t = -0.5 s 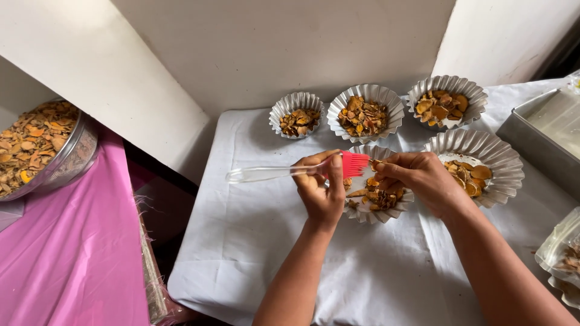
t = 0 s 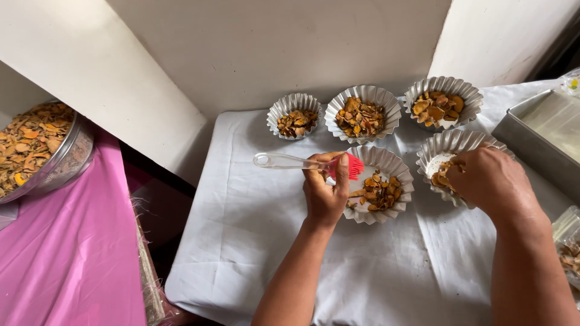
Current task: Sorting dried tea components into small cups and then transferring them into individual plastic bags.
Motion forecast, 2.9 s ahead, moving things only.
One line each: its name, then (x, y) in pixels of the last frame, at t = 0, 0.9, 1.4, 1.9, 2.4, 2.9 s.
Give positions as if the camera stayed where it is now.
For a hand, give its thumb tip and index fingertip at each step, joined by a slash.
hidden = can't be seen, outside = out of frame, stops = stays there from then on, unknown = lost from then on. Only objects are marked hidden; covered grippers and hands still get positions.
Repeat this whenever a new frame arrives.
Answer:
right hand: (463, 174)/(471, 183) (393, 192)/(398, 191) (387, 186)/(388, 186) (435, 161)/(442, 161) (367, 200)/(371, 181) (379, 177)/(377, 179)

